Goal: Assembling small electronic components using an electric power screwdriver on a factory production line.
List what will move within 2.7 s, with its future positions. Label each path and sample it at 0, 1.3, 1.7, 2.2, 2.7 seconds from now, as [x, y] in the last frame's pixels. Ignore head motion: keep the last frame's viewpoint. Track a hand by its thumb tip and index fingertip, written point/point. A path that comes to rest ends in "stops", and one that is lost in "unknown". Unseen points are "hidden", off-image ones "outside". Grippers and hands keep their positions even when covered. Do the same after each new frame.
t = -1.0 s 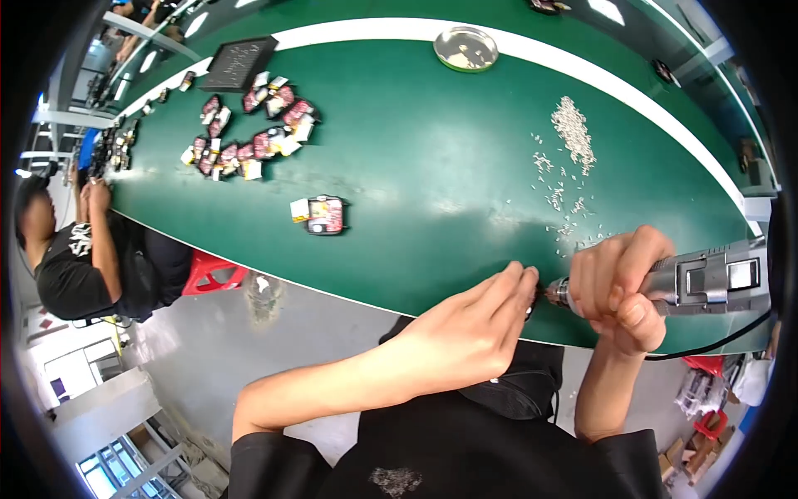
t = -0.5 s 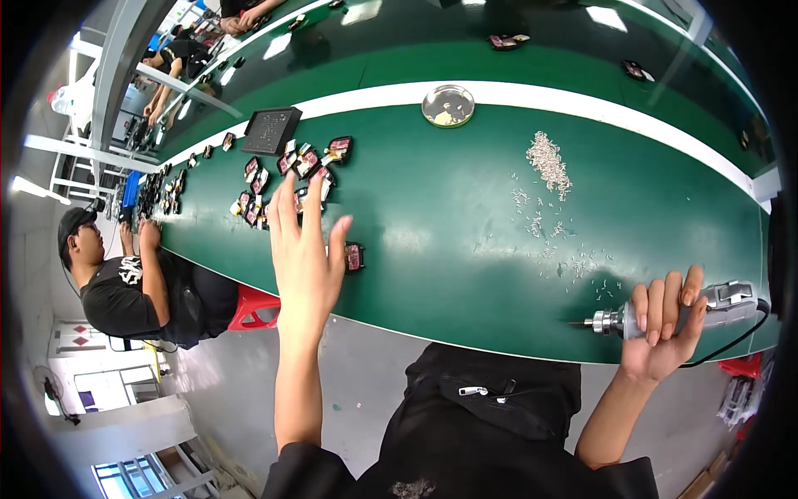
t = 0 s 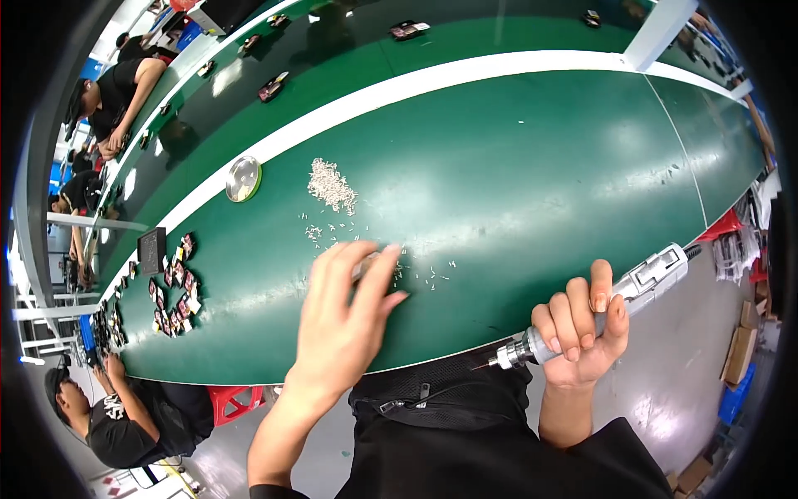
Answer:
silver electric screwdriver: [601, 307] [638, 416] [611, 404] [524, 338] [501, 343]
black and pink component with yellow tag: [369, 264] [548, 167] stops
left hand: [385, 296]/[388, 251] [287, 263]/[280, 265] [290, 270]/[285, 276] [282, 290]/[281, 287] [357, 351]/[385, 367]
right hand: [623, 297]/[600, 306] [660, 400]/[644, 404] [622, 389]/[605, 395] [566, 294]/[544, 316] [593, 302]/[547, 325]

